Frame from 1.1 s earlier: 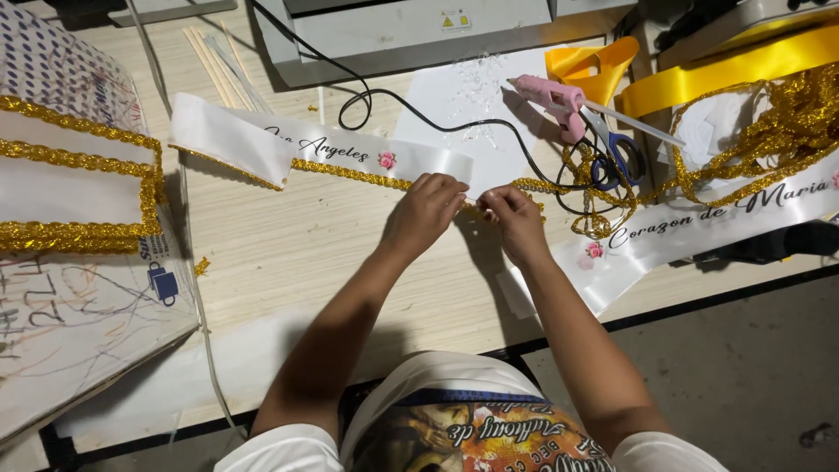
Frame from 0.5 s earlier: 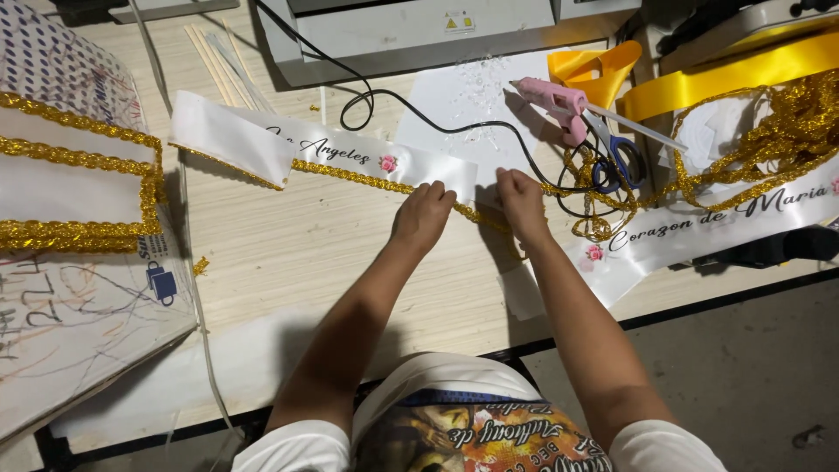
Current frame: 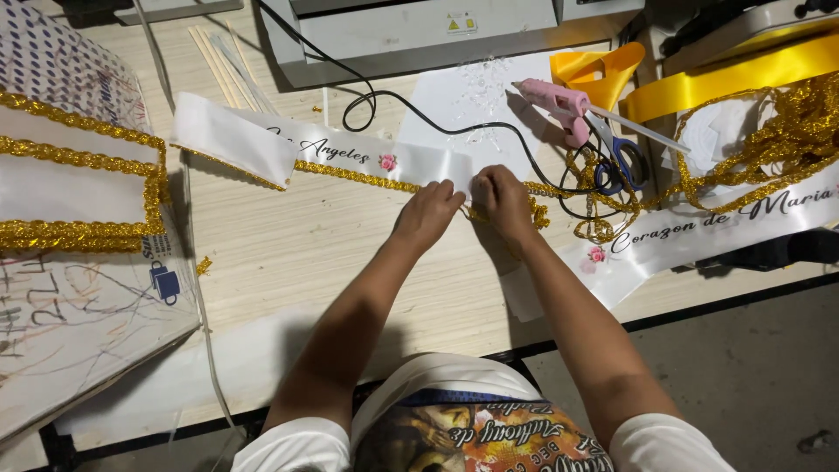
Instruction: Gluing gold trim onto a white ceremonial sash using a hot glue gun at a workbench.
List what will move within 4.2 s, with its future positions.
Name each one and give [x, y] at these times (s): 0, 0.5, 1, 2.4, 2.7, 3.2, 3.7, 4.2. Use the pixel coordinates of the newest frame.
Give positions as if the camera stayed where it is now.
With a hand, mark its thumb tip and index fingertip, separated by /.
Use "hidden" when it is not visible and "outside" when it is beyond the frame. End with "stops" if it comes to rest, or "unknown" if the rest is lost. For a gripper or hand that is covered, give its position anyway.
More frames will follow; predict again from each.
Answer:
pink hot glue gun: [561, 101] [561, 101] [561, 101] [558, 90] [595, 79] [499, 164] [491, 163] [488, 164]
left hand: [449, 206]/[458, 200] [461, 189]/[445, 190] [440, 188]/[447, 185] [439, 192]/[446, 187] [449, 191]/[444, 186] [445, 183]/[445, 182] stops
right hand: [482, 178]/[482, 175] [468, 188]/[469, 171] [470, 195]/[471, 179] [567, 111]/[580, 95] [580, 113]/[598, 92] [509, 179]/[511, 171] [499, 179]/[511, 169] [494, 179]/[508, 168]

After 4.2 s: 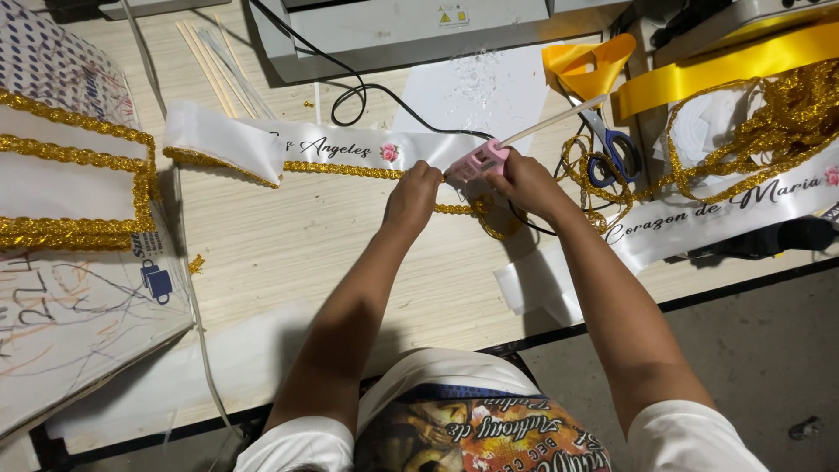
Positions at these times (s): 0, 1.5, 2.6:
pink hot glue gun: [480, 161] [519, 164] [562, 112]
right hand: [486, 176]/[500, 166] [533, 179]/[536, 183] [439, 215]/[446, 214]

